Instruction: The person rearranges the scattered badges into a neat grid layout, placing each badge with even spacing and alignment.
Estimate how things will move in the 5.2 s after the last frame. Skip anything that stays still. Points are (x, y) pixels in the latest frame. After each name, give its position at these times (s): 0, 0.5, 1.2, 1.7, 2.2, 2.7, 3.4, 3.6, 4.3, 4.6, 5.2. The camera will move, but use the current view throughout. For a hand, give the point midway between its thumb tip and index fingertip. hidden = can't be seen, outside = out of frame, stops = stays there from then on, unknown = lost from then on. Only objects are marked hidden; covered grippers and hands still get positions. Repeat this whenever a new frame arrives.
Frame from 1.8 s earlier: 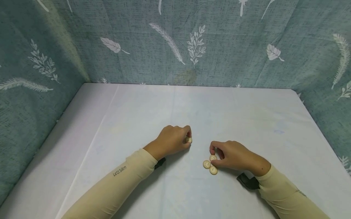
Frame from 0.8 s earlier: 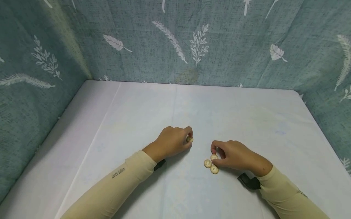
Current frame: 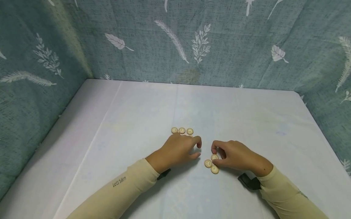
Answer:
round cream badge: (208, 163) (208, 163) (209, 163) (208, 163) (208, 165) (207, 166) (206, 166) (207, 167) (207, 167) (205, 166) (201, 160)
left hand: (195, 150) (199, 157) (203, 161) (202, 163) (202, 164) (202, 165) (201, 166) (201, 165) (201, 166) (200, 164) (196, 158)

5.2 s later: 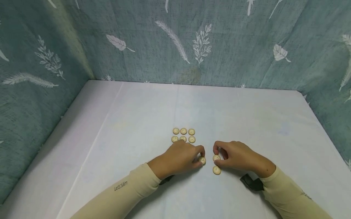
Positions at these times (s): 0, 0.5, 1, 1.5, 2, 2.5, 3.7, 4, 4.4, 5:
round cream badge: (202, 161) (196, 155) (189, 152) (184, 149) (180, 148) (177, 149) (175, 148) (175, 148) (175, 148) hidden
left hand: (198, 158) (191, 153) (184, 151) (179, 149) (175, 148) (173, 149) (170, 148) (170, 149) (171, 149) (173, 146)

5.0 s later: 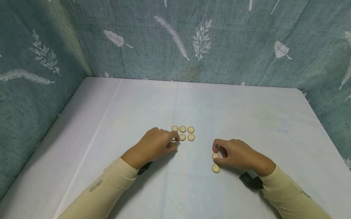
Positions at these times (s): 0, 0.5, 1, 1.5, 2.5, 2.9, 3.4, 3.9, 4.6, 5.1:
left hand: (172, 144) (177, 149) (181, 153) (185, 157) (192, 164) (195, 167) (198, 170) (202, 171) (204, 171) (204, 173)

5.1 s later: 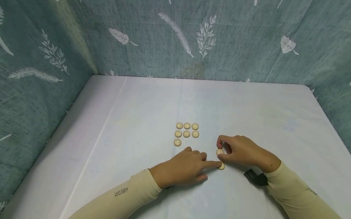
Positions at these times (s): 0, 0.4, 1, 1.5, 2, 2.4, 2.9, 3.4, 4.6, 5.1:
round cream badge: (221, 165) (216, 167) (211, 168) (208, 168) (207, 168) (202, 165) (194, 155) (189, 147) (186, 143) (186, 143)
left hand: (208, 170) (207, 170) (205, 170) (202, 168) (201, 168) (197, 164) (189, 154) (184, 146) (182, 143) (182, 144)

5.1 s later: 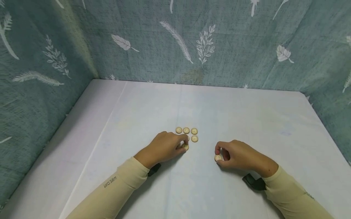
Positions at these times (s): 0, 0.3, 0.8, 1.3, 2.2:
round cream badge: (218, 158) (216, 159) (210, 157) (201, 152) (197, 151)
right hand: (214, 158) (212, 160) (205, 157) (198, 153) (193, 152)

